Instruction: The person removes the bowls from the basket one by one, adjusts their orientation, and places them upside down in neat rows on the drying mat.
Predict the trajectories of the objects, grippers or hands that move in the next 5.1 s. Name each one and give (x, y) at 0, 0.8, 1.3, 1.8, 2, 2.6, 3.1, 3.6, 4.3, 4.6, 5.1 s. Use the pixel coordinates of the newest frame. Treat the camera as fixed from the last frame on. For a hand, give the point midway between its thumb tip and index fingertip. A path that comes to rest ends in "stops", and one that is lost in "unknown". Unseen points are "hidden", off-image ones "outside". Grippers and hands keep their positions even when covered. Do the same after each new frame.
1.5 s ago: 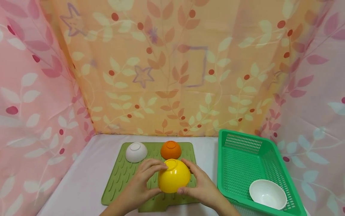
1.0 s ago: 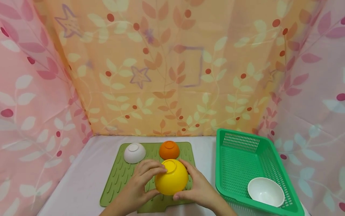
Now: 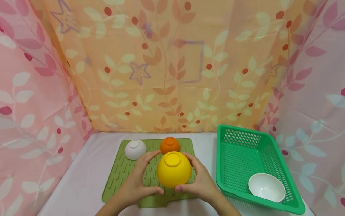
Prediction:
yellow bowl: (174, 169) (171, 173) (166, 172) (156, 167) (150, 167) (137, 166) (129, 172) (126, 173) (126, 174) stops
left hand: (161, 172) (163, 174) (161, 173) (150, 168) (144, 169) (131, 167) (122, 173) (120, 175) stops
right hand: (178, 170) (174, 173) (171, 172) (161, 169) (155, 169) (142, 166) (131, 172) (128, 174) (129, 176) stops

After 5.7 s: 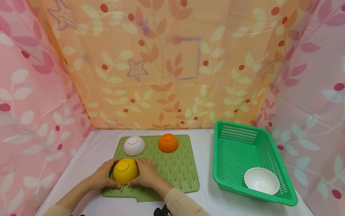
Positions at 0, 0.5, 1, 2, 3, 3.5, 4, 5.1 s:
right hand: (129, 173) (132, 171) (139, 166) (177, 151) (223, 155) (240, 164) (252, 168) (264, 184)

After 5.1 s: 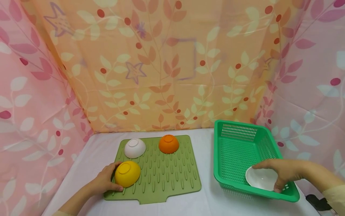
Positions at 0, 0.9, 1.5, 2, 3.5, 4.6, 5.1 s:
white bowl: (262, 179) (262, 178) (259, 172) (254, 154) (211, 158) (186, 168) (177, 174)
right hand: (265, 181) (266, 180) (261, 173) (255, 156) (211, 159) (185, 170) (177, 175)

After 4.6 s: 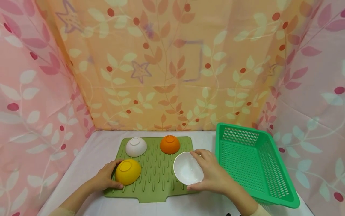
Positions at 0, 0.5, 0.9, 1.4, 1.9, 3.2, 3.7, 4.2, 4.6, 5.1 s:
white bowl: (189, 169) (180, 173) (175, 176) (170, 178) (170, 178) (173, 175) (175, 172) (177, 168) stops
left hand: (121, 174) (121, 174) (122, 174) (122, 174) (122, 173) (149, 161) (161, 164) (164, 165) (166, 168) (169, 171)
right hand: (187, 171) (179, 175) (174, 178) (170, 180) (171, 180) (172, 177) (174, 174) (176, 171) stops

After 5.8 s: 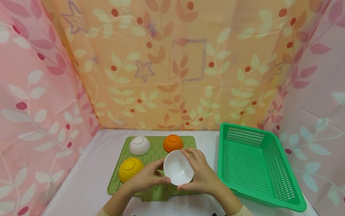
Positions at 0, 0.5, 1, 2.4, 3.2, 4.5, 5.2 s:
white bowl: (178, 168) (178, 167) (176, 164) (175, 162) (176, 163) (176, 165) (172, 160)
left hand: (171, 171) (170, 171) (168, 167) (167, 168) (168, 169) (169, 167) (166, 162)
right hand: (178, 170) (178, 170) (178, 166) (181, 161) (179, 163) (181, 164) (179, 161)

